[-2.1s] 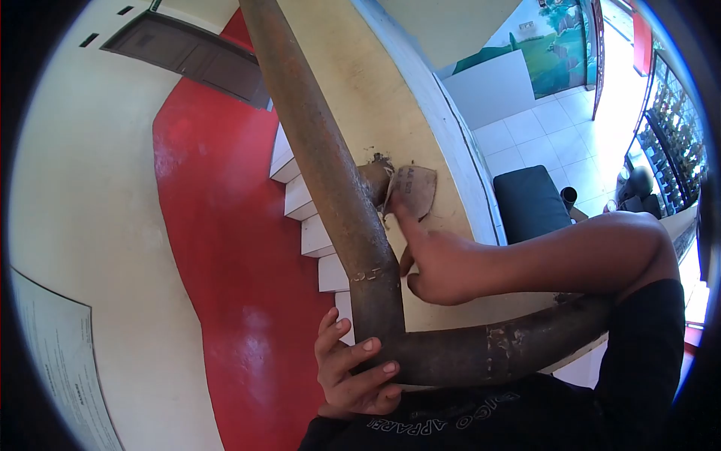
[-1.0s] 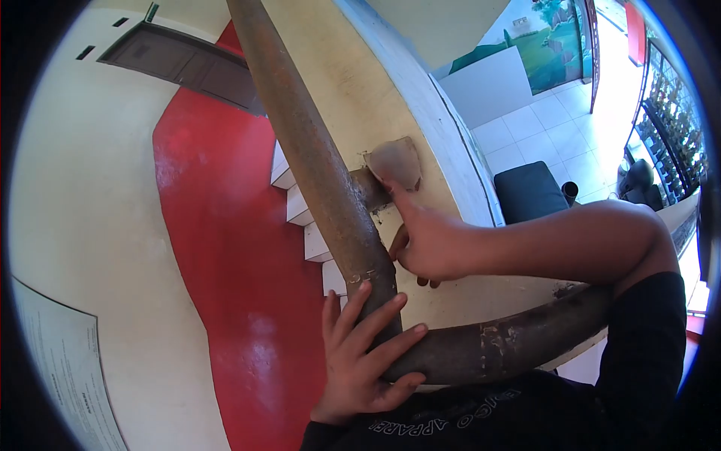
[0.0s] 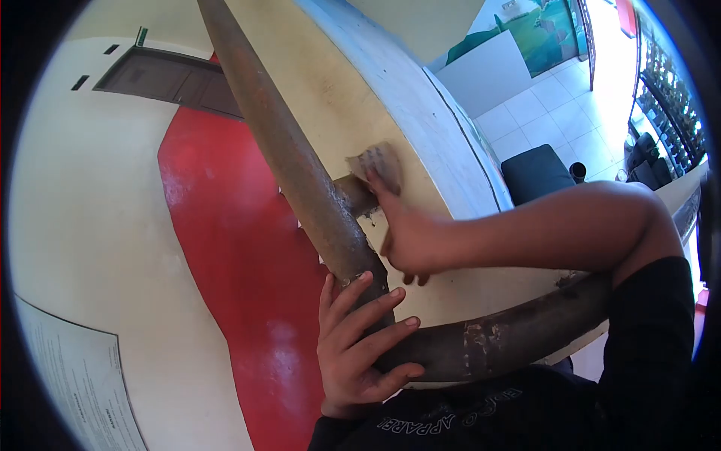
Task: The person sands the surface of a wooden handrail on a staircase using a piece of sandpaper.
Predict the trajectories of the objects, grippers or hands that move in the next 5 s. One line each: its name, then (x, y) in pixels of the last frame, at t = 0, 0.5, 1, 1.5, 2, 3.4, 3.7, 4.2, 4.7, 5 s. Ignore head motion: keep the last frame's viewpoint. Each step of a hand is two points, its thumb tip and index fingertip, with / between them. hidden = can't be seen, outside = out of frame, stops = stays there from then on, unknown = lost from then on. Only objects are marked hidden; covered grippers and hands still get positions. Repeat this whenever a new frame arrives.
piece of brown sandpaper: (377, 168) (384, 176) (371, 120) (366, 90) (373, 160) (374, 107) (363, 152) (371, 154) (369, 122) (374, 142)
left hand: (436, 378)/(410, 322) (431, 381)/(410, 326) (426, 375)/(412, 328) (415, 381)/(404, 338) (419, 379)/(406, 337) (418, 374)/(408, 338) (419, 375)/(409, 338) (425, 374)/(412, 336) (402, 380)/(395, 342) (367, 391)/(365, 353)
right hand: (399, 258)/(381, 177) (391, 235)/(375, 190) (377, 109)/(379, 123) (383, 100)/(374, 100) (402, 197)/(395, 188) (398, 135)/(382, 130) (392, 194)/(377, 178) (402, 203)/(389, 196) (398, 148)/(390, 142) (404, 166)/(389, 161)

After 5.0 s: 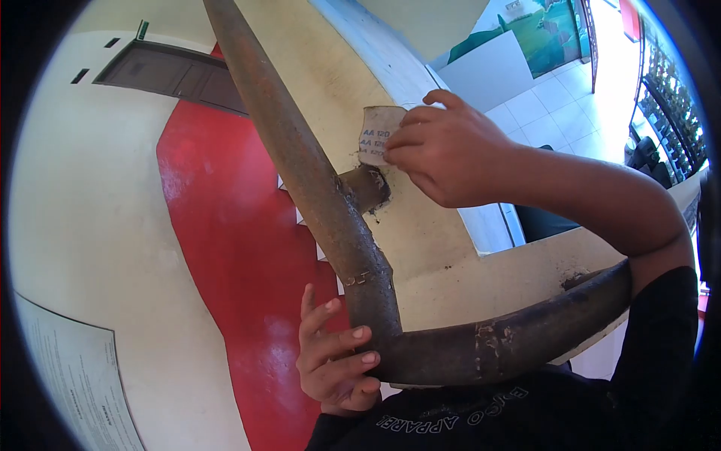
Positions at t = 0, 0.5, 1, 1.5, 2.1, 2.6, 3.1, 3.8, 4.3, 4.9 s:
piece of brown sandpaper: (382, 135) (378, 149) (373, 146) (368, 173) (388, 186) (393, 186) (399, 158) (385, 181) (387, 189) (363, 157)
left hand: (374, 395)/(372, 355) (393, 383)/(385, 348) (393, 382)/(385, 351) (391, 376)/(387, 353) (397, 376)/(392, 351) (399, 376)/(392, 352) (395, 379)/(388, 354) (391, 382)/(386, 354) (394, 381)/(387, 354) (385, 378)/(383, 354)
right hand: (412, 161)/(396, 155) (411, 218)/(376, 163) (408, 190)/(378, 173) (379, 174)/(363, 160) (393, 191)/(381, 167) (392, 193)/(382, 169) (396, 161)/(392, 140) (389, 172)/(377, 158) (390, 180)/(381, 165) (404, 195)/(360, 157)

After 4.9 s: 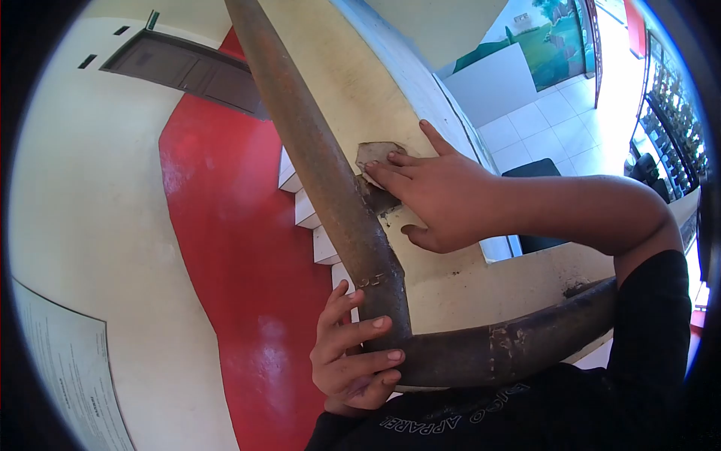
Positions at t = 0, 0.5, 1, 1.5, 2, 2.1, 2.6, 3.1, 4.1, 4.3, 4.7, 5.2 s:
piece of brown sandpaper: (380, 160) (392, 159) (388, 163) (395, 169) (394, 174) (387, 147) (430, 61) (393, 150) (338, 293) (362, 254) (362, 222) (369, 221)
left hand: (401, 379)/(398, 356) (401, 380)/(398, 359) (399, 379)/(397, 358) (404, 378)/(400, 357) (403, 375)/(398, 354) (402, 374)/(395, 355) (370, 390)/(365, 371) (373, 402)/(365, 386) (342, 293)/(332, 292) (364, 253)/(354, 252) (372, 221)/(347, 214) (378, 216)/(349, 206)
right hand: (418, 199)/(377, 160) (418, 221)/(385, 166) (421, 232)/(393, 164) (424, 248)/(394, 182) (426, 205)/(394, 177) (424, 155)/(409, 157) (452, 45)/(439, 40) (412, 147)/(378, 125) (380, 353)/(369, 317) (377, 344)/(392, 316) (387, 350)/(412, 323) (378, 359)/(402, 332)

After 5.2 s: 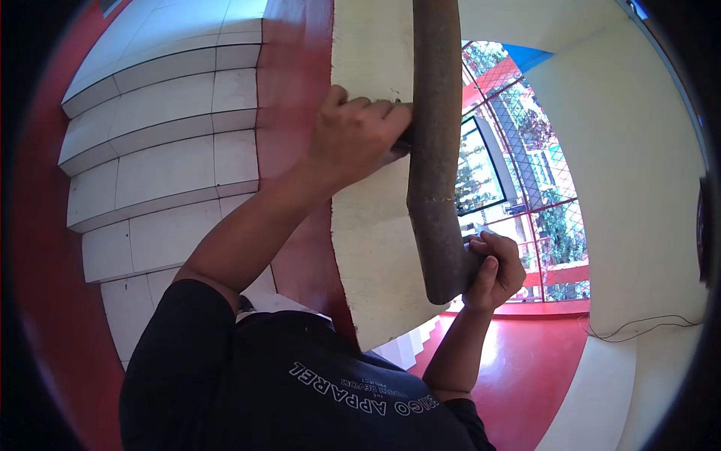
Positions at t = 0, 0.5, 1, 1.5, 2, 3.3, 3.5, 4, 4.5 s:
piece of brown sandpaper: (399, 147) (392, 146) (382, 138) (390, 145) (397, 101) (326, 115) (389, 111) (419, 96) (450, 135)
left hand: (400, 146)/(392, 123) (395, 142)/(391, 129) (383, 143)/(375, 130) (393, 142)/(386, 129) (385, 107)/(392, 80) (319, 164)/(336, 113) (371, 150)/(396, 107) (399, 140)/(428, 107) (414, 187)/(452, 148)

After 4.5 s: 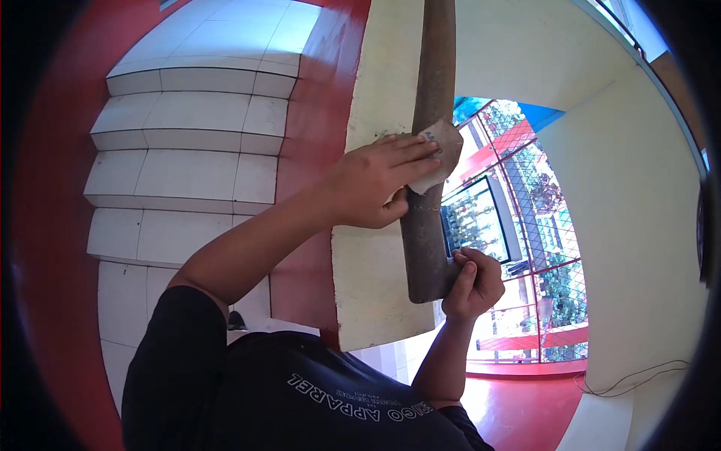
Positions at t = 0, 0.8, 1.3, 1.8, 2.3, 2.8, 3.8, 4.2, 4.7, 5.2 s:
piece of brown sandpaper: (437, 153) (445, 94) (444, 144) (441, 143) (447, 158) (441, 96) (452, 76) (444, 113) (448, 80) (438, 57)
left hand: (406, 195)/(437, 163) (462, 165)/(445, 98) (449, 225)/(448, 153) (449, 209)/(450, 142) (431, 213)/(453, 169) (410, 122)/(440, 105) (437, 90)/(452, 78) (420, 141)/(444, 132) (423, 97)/(447, 86) (423, 97)/(441, 78)

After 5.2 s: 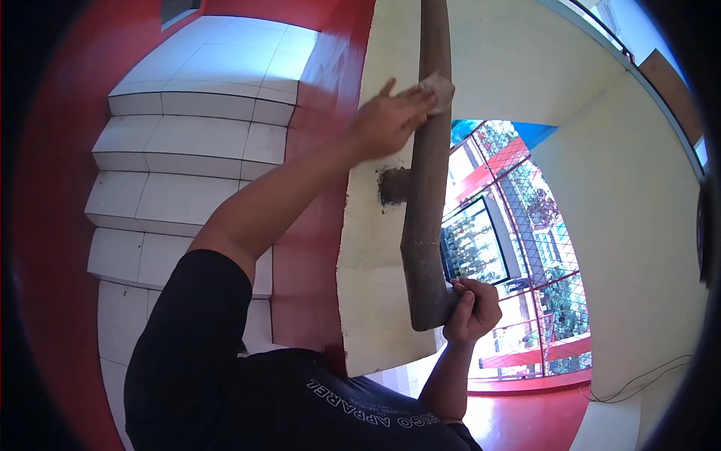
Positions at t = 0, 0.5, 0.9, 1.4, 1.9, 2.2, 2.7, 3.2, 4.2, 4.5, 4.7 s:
piece of brown sandpaper: (435, 94) (457, 178) (460, 111) (293, 84) (202, 168) (232, 153) (413, 203) (433, 139) (430, 185) (407, 157) (428, 160)
left hand: (422, 134)/(439, 115) (434, 161)/(455, 165) (429, 135)/(450, 135) (280, 103)/(282, 84) (200, 189)/(202, 172) (222, 181)/(224, 158) (402, 224)/(417, 193) (415, 168)/(433, 149) (404, 198)/(434, 183) (393, 194)/(410, 168) (400, 218)/(426, 199)

